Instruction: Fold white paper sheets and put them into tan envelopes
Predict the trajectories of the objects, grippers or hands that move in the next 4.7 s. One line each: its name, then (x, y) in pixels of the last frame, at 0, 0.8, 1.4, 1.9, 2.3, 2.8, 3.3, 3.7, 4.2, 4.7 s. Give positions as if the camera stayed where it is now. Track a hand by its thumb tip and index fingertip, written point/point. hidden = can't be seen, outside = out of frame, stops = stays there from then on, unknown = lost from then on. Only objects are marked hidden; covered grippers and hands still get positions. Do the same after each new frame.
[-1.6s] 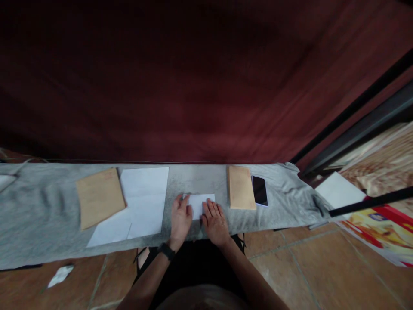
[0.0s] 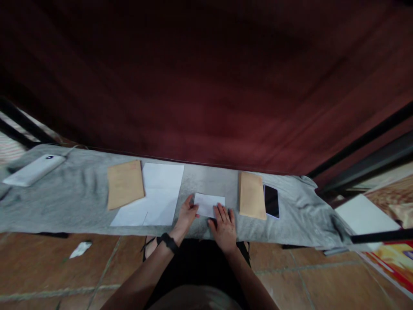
folded white paper: (209, 206) (217, 195) (218, 201) (212, 202) (221, 204) (210, 206) stops
left hand: (197, 205)/(193, 195) (195, 206)/(198, 192) (198, 210)/(208, 198) (210, 216)/(214, 218) (207, 210)/(206, 202) (196, 202)/(191, 188) (196, 204)/(198, 188) (204, 209)/(208, 199) (206, 210)/(204, 196) (205, 211)/(204, 197)
right hand: (211, 220)/(214, 207) (221, 210)/(217, 206) (222, 211)/(221, 209) (219, 210)/(216, 208) (218, 205)/(214, 203) (223, 206)/(223, 200) (213, 210)/(212, 199) stops

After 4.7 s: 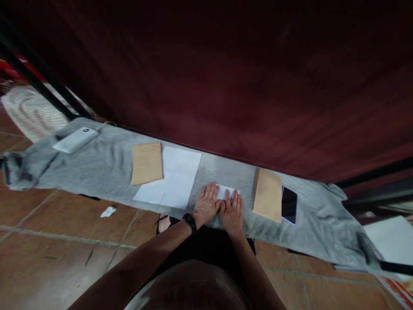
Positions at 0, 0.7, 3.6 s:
folded white paper: (225, 195) (223, 196) (235, 196)
tan envelope: (268, 195) (268, 195) (222, 214)
left hand: (218, 202)/(219, 188) (214, 203)/(216, 191) (213, 226)/(226, 201)
right hand: (223, 203)/(227, 192) (218, 203)/(218, 191) unknown

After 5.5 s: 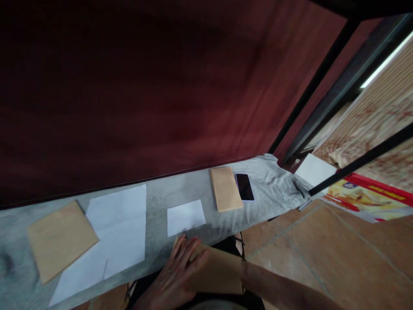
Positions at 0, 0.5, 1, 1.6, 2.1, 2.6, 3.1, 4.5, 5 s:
folded white paper: (186, 217) (186, 217) (186, 217) (187, 217) (185, 217) (183, 216) (187, 217) (193, 211) (194, 208)
tan envelope: (210, 270) (195, 253) (180, 244) (144, 243) (136, 244) (137, 242) (142, 239) (169, 227) (170, 226)
left hand: (183, 280)/(208, 256) (175, 265)/(192, 236) (164, 259)/(179, 230) (137, 258)/(135, 229) (131, 258)/(128, 230) (133, 257)/(129, 227) (138, 255)/(134, 224) (167, 242)/(165, 211) (167, 241)/(165, 211)

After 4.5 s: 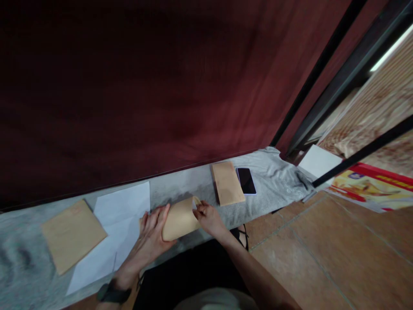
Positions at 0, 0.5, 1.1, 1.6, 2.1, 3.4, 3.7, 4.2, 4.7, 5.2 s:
tan envelope: (173, 221) (173, 221) (174, 221) (175, 220) (180, 201) (180, 207) stops
left hand: (171, 236)/(167, 206) (171, 235)/(168, 206) (172, 235)/(170, 207) (173, 233)/(172, 207) (168, 228)/(168, 224) (175, 202)/(178, 200) (188, 188)/(189, 180) (192, 202)/(193, 190) (195, 222)/(197, 209) (184, 238)/(186, 226)
right hand: (194, 212)/(193, 222) (197, 210)/(195, 215) (199, 213)/(195, 212) (200, 214)/(199, 202) (203, 211)/(203, 208) (195, 227)/(187, 220) (194, 226)/(187, 219) (193, 226)/(187, 221) (198, 225)/(191, 220) (202, 224)/(195, 223)

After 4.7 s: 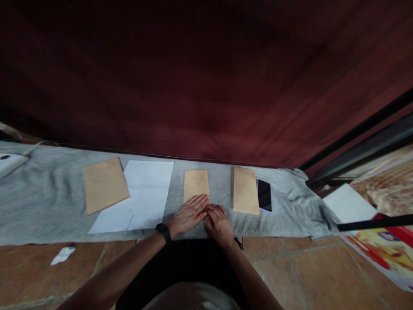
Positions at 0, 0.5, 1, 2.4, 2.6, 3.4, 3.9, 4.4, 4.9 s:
tan envelope: (197, 195) (197, 195) (197, 195) (198, 192) (198, 190) (199, 192) (198, 191) (197, 192) (211, 182)
left hand: (206, 214)/(210, 202) (193, 225)/(196, 215) (192, 222)/(196, 216) (190, 230)/(194, 216) (192, 230)/(195, 216) (188, 215)/(189, 207) (194, 212)/(190, 208) (193, 211)/(191, 204) (201, 208)/(202, 205)
right hand: (208, 218)/(203, 211) (212, 219)/(206, 215) (209, 218)/(205, 217) (198, 231)/(198, 216) (198, 231)/(198, 215) (198, 230)/(198, 214) (197, 229)/(199, 213) (204, 223)/(202, 207) (214, 200)/(208, 199)

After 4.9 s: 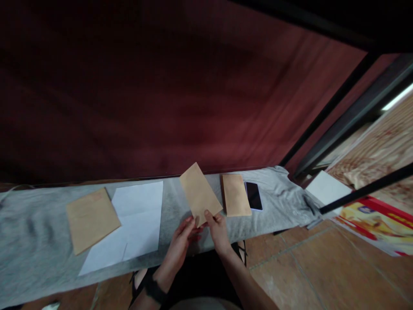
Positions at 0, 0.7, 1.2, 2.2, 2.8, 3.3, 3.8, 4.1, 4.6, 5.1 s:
tan envelope: (201, 195) (194, 206) stops
left hand: (195, 222)/(196, 219) (195, 226)/(190, 227) (184, 222)/(184, 223) (205, 207)/(206, 197) (206, 231)/(211, 218) (206, 251)/(210, 234) (208, 249)/(209, 233) (207, 249)/(212, 230) (207, 248)/(209, 234) (201, 254)/(201, 232)
right hand: (206, 211)/(201, 212) (212, 223)/(211, 220) (201, 245)/(196, 230) (203, 242)/(197, 231) (209, 241)/(203, 239) (209, 236)/(202, 226) (202, 220)/(200, 206) (200, 206)/(200, 195) (198, 223)/(196, 209) (207, 236)/(206, 219)

